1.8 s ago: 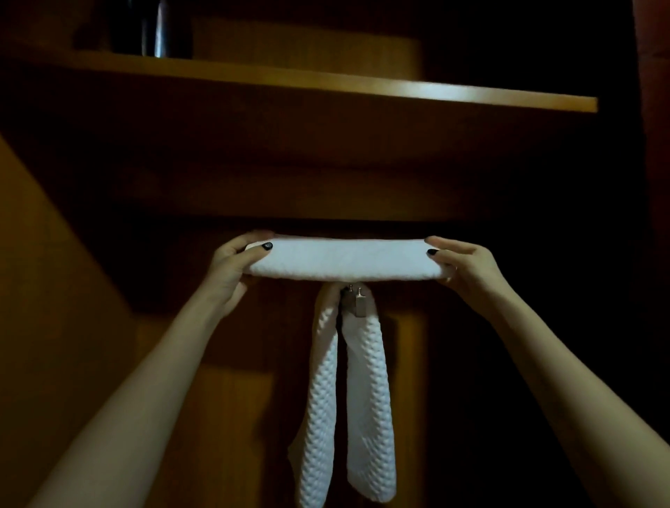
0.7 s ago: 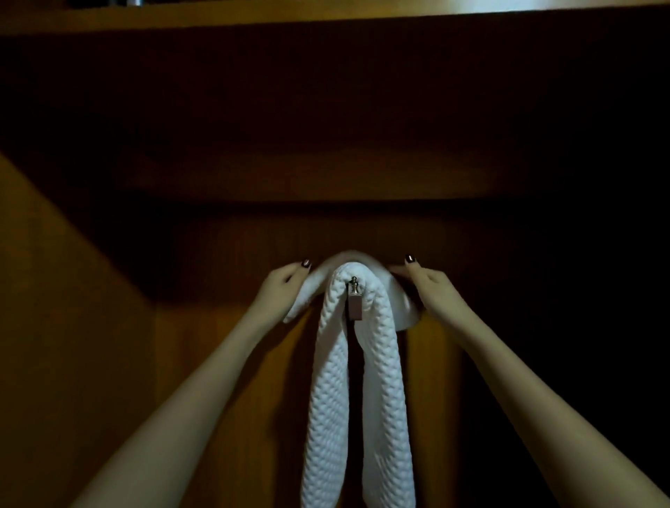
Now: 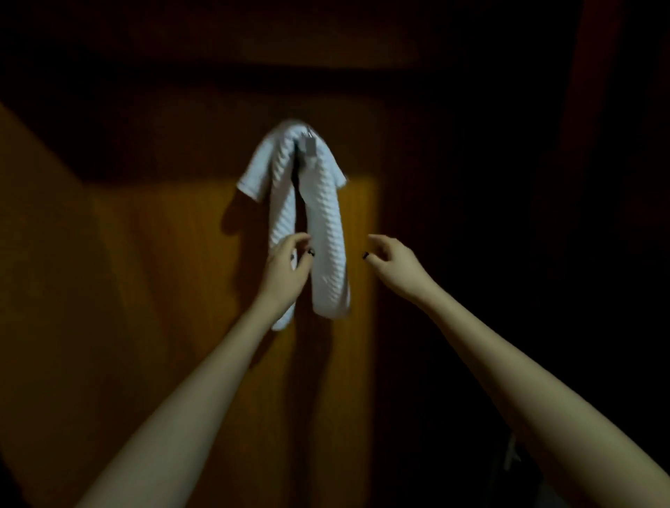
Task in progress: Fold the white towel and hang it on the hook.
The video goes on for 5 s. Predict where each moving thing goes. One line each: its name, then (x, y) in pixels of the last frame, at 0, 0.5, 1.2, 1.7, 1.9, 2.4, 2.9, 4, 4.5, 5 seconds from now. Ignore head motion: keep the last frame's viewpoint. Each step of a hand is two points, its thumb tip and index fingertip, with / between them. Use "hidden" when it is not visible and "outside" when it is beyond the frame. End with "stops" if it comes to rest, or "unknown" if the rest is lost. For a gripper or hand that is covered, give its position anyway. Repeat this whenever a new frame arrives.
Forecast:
left hand: (308, 251)/(308, 237) outside outside outside outside outside outside outside outside outside
right hand: (364, 254)/(368, 236) outside unknown

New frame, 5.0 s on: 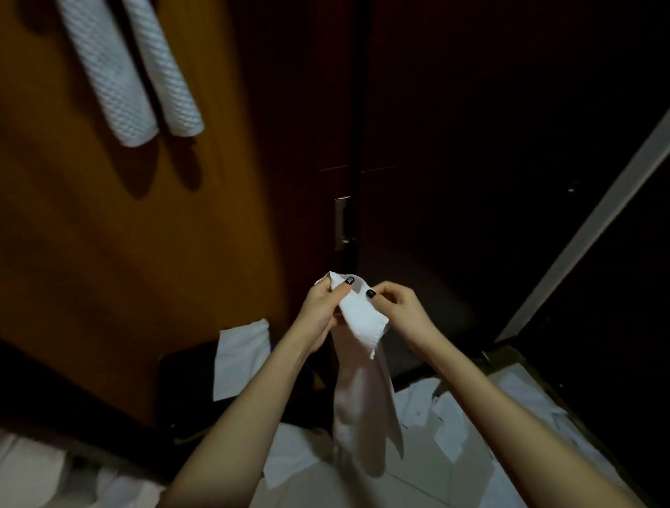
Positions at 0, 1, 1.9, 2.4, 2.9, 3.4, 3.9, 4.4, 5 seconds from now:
plain white terry towel: (362, 372) (179, 394) (148, 334) (126, 335) (141, 348) (147, 336) (125, 344) (93, 366) (103, 334)
left hand: (351, 285)/(356, 281) (169, 342)/(177, 336) (134, 266)/(116, 278) (102, 254)/(85, 261) (96, 254)/(65, 263) (105, 254)/(86, 265) (133, 248)/(131, 241) (102, 237)/(112, 229) (127, 244)/(115, 242)
right hand: (369, 297)/(363, 302) (199, 323)/(212, 330) (242, 281)/(251, 277) (218, 265)/(234, 276) (218, 237)/(224, 232) (221, 239)/(230, 245) (162, 259)/(159, 262) (107, 252)/(128, 248) (129, 236)/(155, 232)

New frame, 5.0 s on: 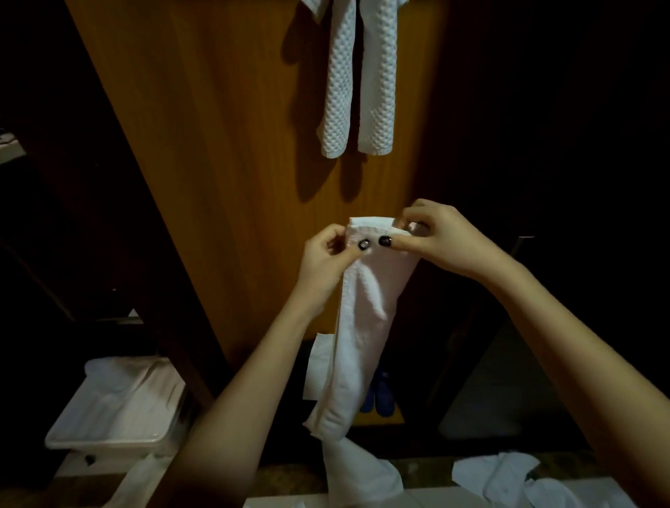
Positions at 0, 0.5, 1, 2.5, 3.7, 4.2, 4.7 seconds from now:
plain white terry towel: (361, 323) (371, 323) (369, 319) (417, 281) (434, 260) (426, 247) (437, 246)
left hand: (365, 246)/(362, 242) (355, 229)/(348, 232) (366, 227)/(364, 218) (391, 307)/(372, 272) (394, 317)/(387, 321) (389, 307)/(385, 304) (400, 302)/(391, 304)
right hand: (381, 239)/(396, 240) (385, 219)/(411, 224) (390, 217)/(385, 208) (464, 157)/(464, 149) (478, 144)/(476, 138) (469, 127)/(468, 119) (479, 105)/(475, 102)

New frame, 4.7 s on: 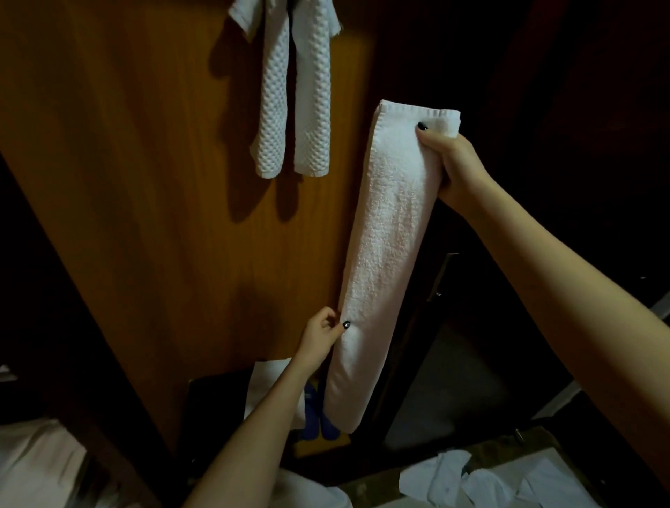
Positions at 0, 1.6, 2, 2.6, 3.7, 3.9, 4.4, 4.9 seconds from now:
plain white terry towel: (381, 267) outside outside outside (281, 42) (285, 65) stops
left hand: (347, 325)/(339, 328) outside outside outside outside outside (282, 126)/(281, 133) (286, 152)/(268, 149)
right hand: (412, 136)/(408, 133) outside outside (384, 98)/(386, 119) outside outside (317, 93)/(321, 96) (330, 121)/(325, 120)

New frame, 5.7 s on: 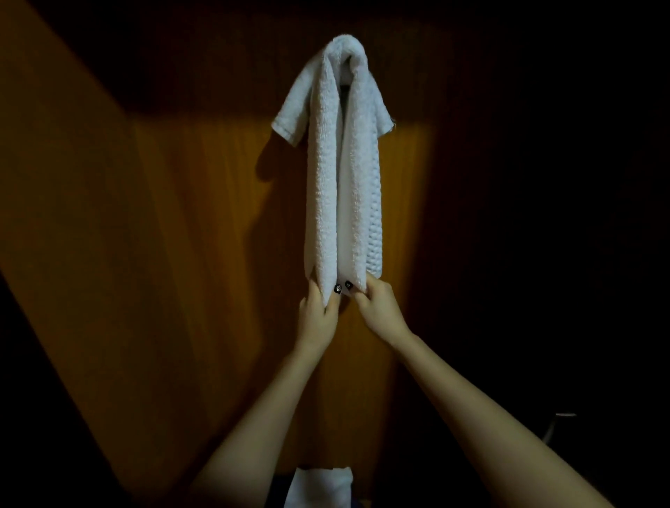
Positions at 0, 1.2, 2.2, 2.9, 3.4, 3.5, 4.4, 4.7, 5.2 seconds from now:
plain white terry towel: (329, 178) (326, 252) stops
left hand: (334, 289)/(321, 279) (356, 420)/(351, 387) unknown
right hand: (358, 290)/(341, 276) (403, 430)/(418, 391) unknown

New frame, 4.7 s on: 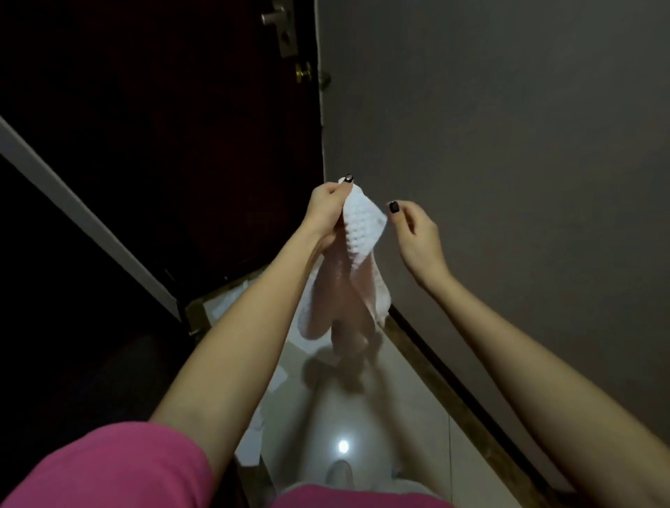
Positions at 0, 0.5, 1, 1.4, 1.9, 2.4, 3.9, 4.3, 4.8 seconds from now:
white waffle-textured towel: (349, 270) (329, 257) (370, 276) (329, 389) outside outside outside outside outside
left hand: (352, 182)/(354, 198) (273, 168)/(274, 181) (208, 220)/(215, 225) outside outside outside outside outside unknown
right hand: (391, 207)/(384, 214) (308, 149)/(318, 173) (242, 230)/(269, 243) (228, 327)/(240, 329) (119, 475)/(102, 504) outside outside outside outside

